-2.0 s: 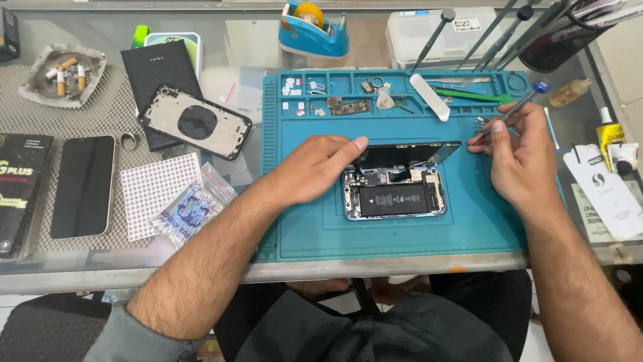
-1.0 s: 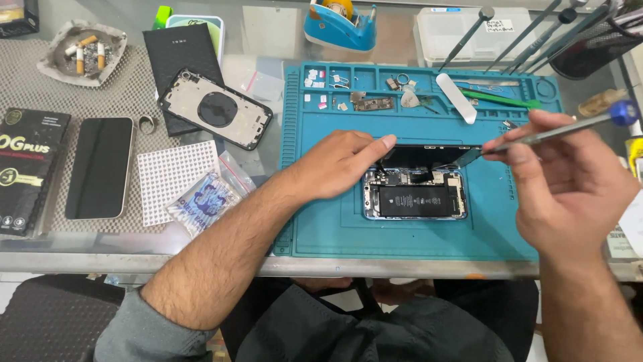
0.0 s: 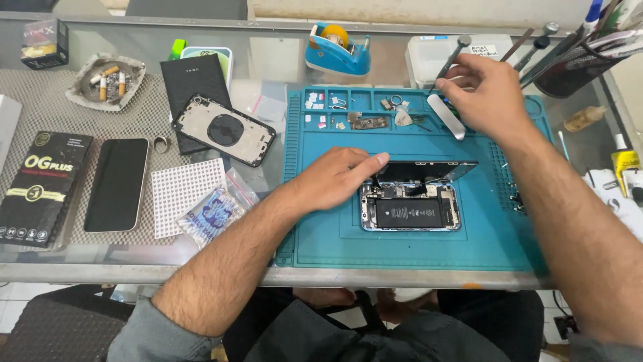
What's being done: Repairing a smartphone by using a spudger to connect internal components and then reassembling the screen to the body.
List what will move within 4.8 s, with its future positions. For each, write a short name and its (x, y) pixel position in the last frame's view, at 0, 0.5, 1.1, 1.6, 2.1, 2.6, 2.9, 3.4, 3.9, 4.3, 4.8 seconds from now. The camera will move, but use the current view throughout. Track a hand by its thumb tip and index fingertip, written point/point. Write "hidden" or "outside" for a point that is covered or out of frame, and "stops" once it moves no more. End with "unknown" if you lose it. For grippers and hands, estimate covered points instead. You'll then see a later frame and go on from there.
grey metal screwdriver: (449, 63) (450, 64) (527, 68) (409, 167) (398, 170) (394, 169) (390, 170) (390, 170) (392, 171) (390, 172) (399, 171)
left hand: (385, 155)/(381, 180) (385, 154)/(360, 191) (384, 153)/(356, 190) (386, 152)/(350, 183) (384, 152)/(349, 184) (384, 153)/(359, 191) (383, 152)/(351, 187) (385, 152)/(346, 181) (385, 152)/(349, 185) (384, 152)/(351, 187) (385, 152)/(348, 181)
right hand: (439, 82)/(451, 58) (437, 71)/(448, 75) (502, 79)/(495, 61) (399, 188)/(416, 140) (389, 183)/(404, 150) (386, 181)/(398, 149) (385, 176)/(390, 153) (392, 173)/(393, 150) (399, 173)/(393, 151) (386, 177)/(392, 153) (393, 176)/(405, 149)

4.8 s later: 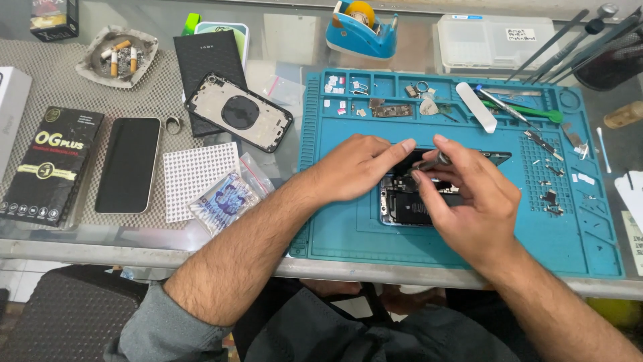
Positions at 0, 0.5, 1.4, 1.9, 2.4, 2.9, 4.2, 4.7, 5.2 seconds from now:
smartphone screen panel: (454, 159) (451, 162) (453, 163) (453, 163) (450, 163) (455, 162) (456, 168) (458, 178) (456, 179)
grey metal screwdriver: (430, 164) (568, 158) (583, 126) (575, 100) (536, 92) stops
left hand: (413, 142)/(370, 172) (413, 143)/(400, 176) (413, 142)/(399, 178) (412, 143)/(398, 177) (411, 143)/(402, 168) (414, 143)/(373, 177) (416, 157)/(380, 185) (413, 181)/(411, 178) (413, 184)/(409, 171)
right hand: (420, 169)/(437, 140) (542, 166)/(571, 138) (571, 123)/(574, 118) (560, 115)/(562, 103) (537, 100)/(530, 82) (639, 47)/outside (573, 74)/(573, 69) (564, 107)/(568, 106) (526, 105)/(513, 99)

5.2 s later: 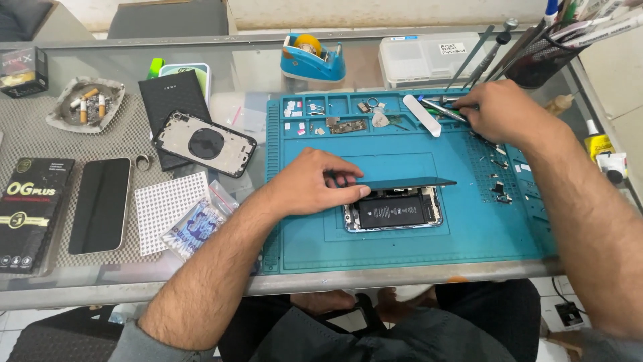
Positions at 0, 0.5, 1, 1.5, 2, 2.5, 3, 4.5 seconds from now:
smartphone screen panel: (405, 183) (405, 184) (404, 185) (404, 184) (405, 184) (405, 183) (405, 183) (402, 170)
black tweezers: hidden hidden hidden hidden hidden hidden (446, 111) (560, 146)
green plastic pry tool: hidden hidden hidden (447, 114) (446, 117) (455, 116) (441, 102) (453, 107)
left hand: (366, 192)/(365, 181) (366, 192)/(364, 181) (366, 191)/(363, 182) (365, 191)/(363, 184) (364, 192)/(362, 182) (366, 192)/(362, 181) (365, 191)/(362, 183) (364, 164)/(321, 188)
right hand: (465, 110)/(455, 106) (463, 111)/(454, 106) (466, 111)/(455, 111) (450, 122)/(455, 114) (451, 123)/(454, 117) (472, 119)/(459, 114) (460, 113)/(454, 107) (605, 119)/(568, 91)

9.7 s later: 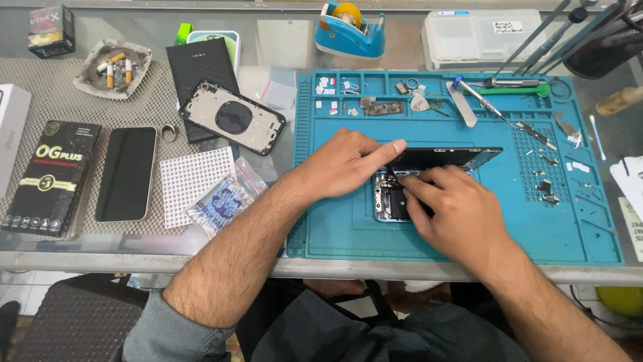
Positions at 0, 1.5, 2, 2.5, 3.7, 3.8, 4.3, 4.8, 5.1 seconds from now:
black tweezers: (407, 174) (401, 184) (401, 183) (410, 179) (553, 213) (551, 216) (566, 230) hidden hidden
small silver metal bracket: hidden hidden hidden hidden (540, 204) (536, 207) (526, 208) stops
left hand: (402, 142)/(360, 176) (402, 141)/(362, 176) (402, 141)/(362, 177) (401, 142)/(361, 176) (403, 144)/(354, 166) (403, 144)/(355, 167) (405, 144)/(355, 161) (405, 144)/(356, 166) (404, 144)/(356, 168)
right hand: (411, 194)/(404, 186) (409, 189)/(406, 180) (408, 189)/(406, 180) (416, 187)/(405, 186) (563, 231)/(565, 217) (559, 227)/(559, 216) (561, 235)/(562, 216) (389, 241)/(399, 181) (382, 237)/(395, 182)

